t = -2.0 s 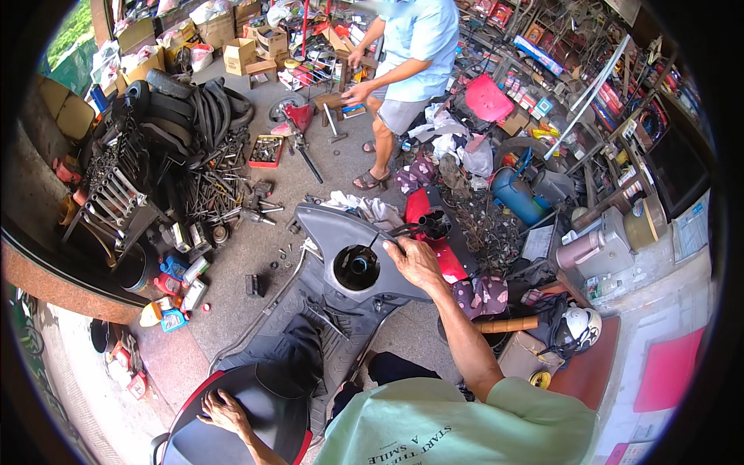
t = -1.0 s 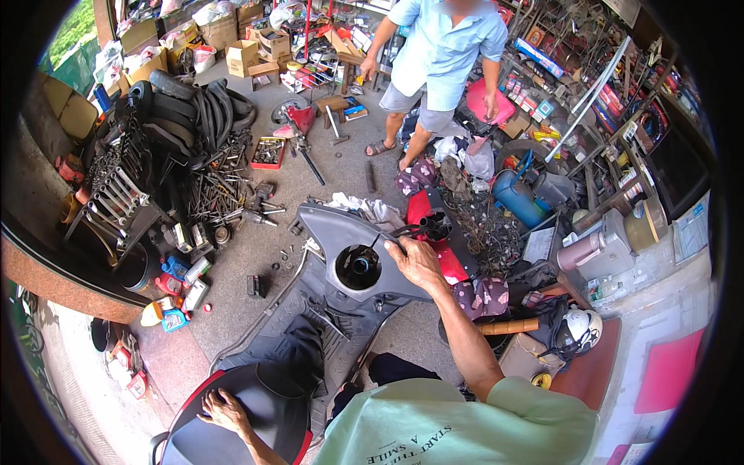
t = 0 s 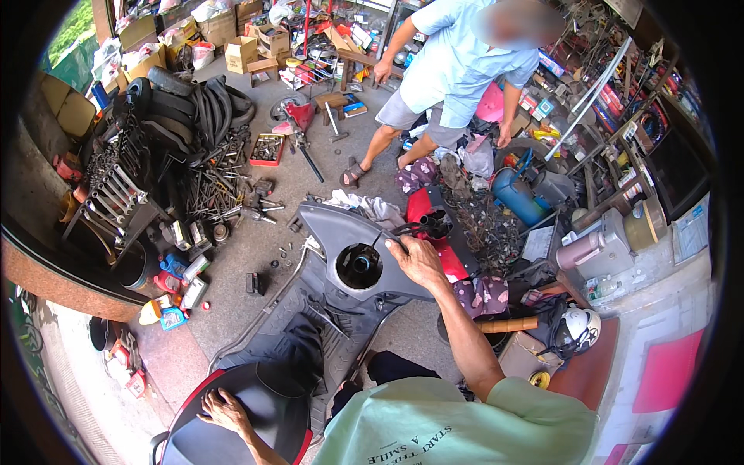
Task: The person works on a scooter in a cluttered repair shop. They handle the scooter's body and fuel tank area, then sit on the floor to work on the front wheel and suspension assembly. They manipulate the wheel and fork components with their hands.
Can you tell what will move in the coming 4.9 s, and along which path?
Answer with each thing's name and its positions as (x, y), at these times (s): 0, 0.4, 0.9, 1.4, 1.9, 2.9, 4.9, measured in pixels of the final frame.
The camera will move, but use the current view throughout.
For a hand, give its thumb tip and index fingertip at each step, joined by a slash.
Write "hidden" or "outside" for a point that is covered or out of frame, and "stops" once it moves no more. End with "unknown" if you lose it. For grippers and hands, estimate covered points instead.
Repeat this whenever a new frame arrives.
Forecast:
dark cloth: (295, 339) (295, 339) (295, 339) (295, 339) (295, 339) (295, 339) (284, 358)
left hand: (220, 390)/(212, 393) (221, 389)/(213, 391) (224, 390)/(206, 389) (250, 430)/(227, 434) (272, 438)/(231, 431) (280, 427)/(258, 420) (326, 349)/(326, 345)
right hand: (389, 243)/(405, 252) (391, 240)/(407, 249) (390, 229)/(409, 234) (381, 231)/(390, 227) (380, 229)/(387, 225) (385, 227)/(395, 223) (436, 226)/(426, 204)

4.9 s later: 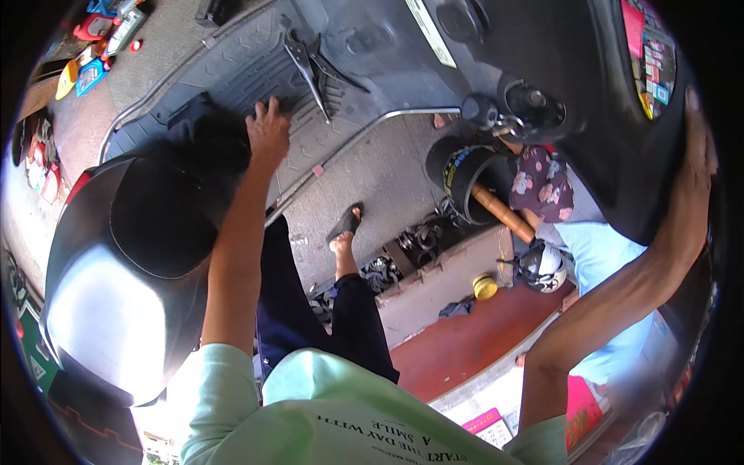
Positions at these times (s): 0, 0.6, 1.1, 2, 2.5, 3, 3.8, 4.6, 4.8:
dark cloth: (209, 130) (194, 122) stops
left hand: (281, 127)/(284, 120) (316, 129)/(318, 117) (324, 190)/(312, 159) (93, 176)/(85, 182) (100, 178)/(93, 182) (91, 191)/(92, 190) (104, 214)/(88, 207) unknown

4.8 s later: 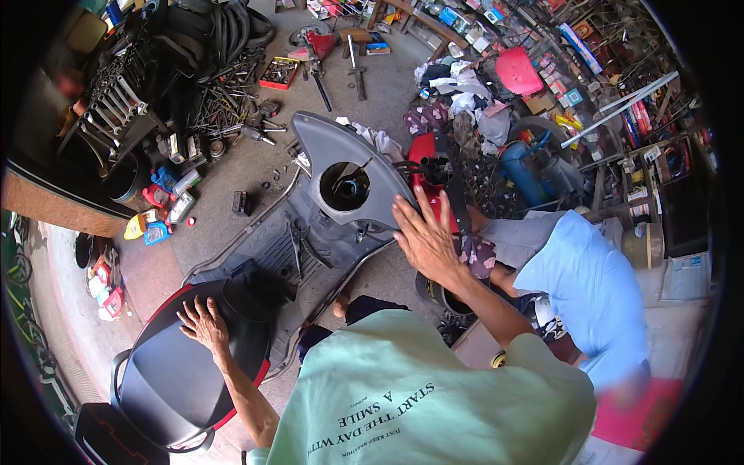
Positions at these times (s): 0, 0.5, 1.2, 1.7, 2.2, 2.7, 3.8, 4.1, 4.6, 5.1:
left hand: (210, 301)/(194, 299) (208, 302)/(192, 301) (206, 322)/(175, 319) unknown
right hand: (397, 235)/(399, 207) (383, 219)/(380, 196) (373, 186)/(383, 174) (392, 208)/(403, 204) (401, 214)/(409, 209) (383, 196)/(406, 192) (374, 201)/(402, 186) (375, 205)/(399, 188) (426, 228)/(448, 204) (216, 374)/(204, 351)

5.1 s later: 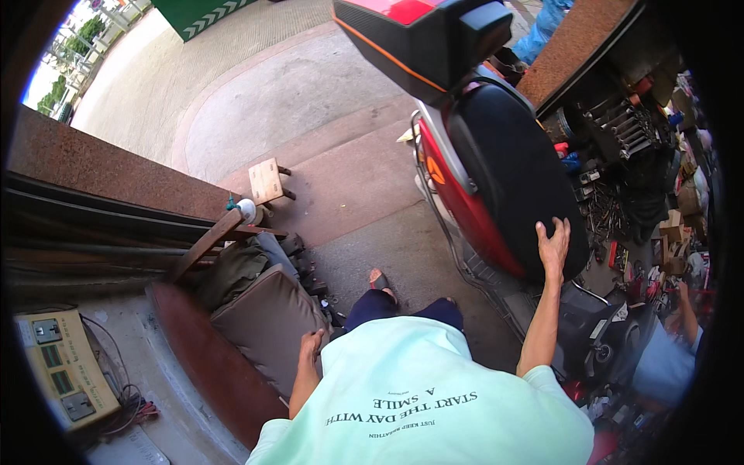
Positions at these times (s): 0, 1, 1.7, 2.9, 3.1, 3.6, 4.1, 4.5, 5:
left hand: (323, 328)/(317, 331) (266, 209)/(268, 219) (335, 1)/(333, 6) (472, 42)/(468, 44) (477, 61)/(476, 67) (493, 65)/(490, 68) (515, 80)/(508, 80) (575, 141)/(570, 139) (601, 163)/(595, 161)
right hand: (541, 224)/(557, 217) (526, 15)/(526, 38) (522, 23)/(535, 65) (500, 45)/(490, 63) (492, 40)/(479, 52) (528, 116)/(526, 137) (521, 194)/(523, 226) (523, 188)/(509, 210) (583, 273)/(577, 272)

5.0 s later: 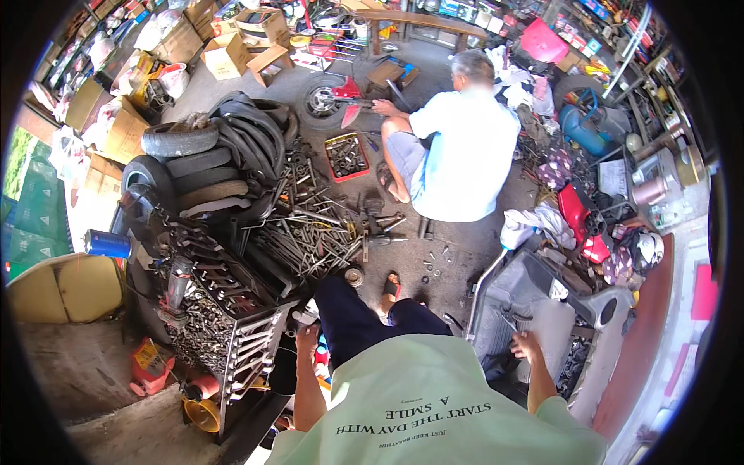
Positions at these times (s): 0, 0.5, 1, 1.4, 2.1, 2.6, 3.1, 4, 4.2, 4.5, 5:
small wooden stool: (270, 62) (270, 62) (270, 62) (270, 62) (270, 62) (270, 62) (270, 62) (270, 62) (263, 60) (254, 71) (260, 81)
left hand: (314, 326)/(313, 328) (314, 328)/(314, 333) (270, 287)/(273, 293) (241, 231)/(245, 239) (217, 123)/(221, 129) (210, 80)/(212, 84) (234, 38)/(233, 42) (279, 37)/(280, 40) (267, 58)/(269, 59) (256, 67)/(259, 71) (270, 77)/(272, 77)
right hand: (512, 335)/(512, 341) (490, 324)/(495, 326) (394, 156)/(398, 161) (397, 199)/(409, 202) (352, 79)/(360, 82) (317, 98)/(327, 102) (278, 79)/(279, 87) (278, 67)/(275, 77) (297, 85)/(293, 96) (328, 99)/(328, 110) (329, 104)/(328, 116)

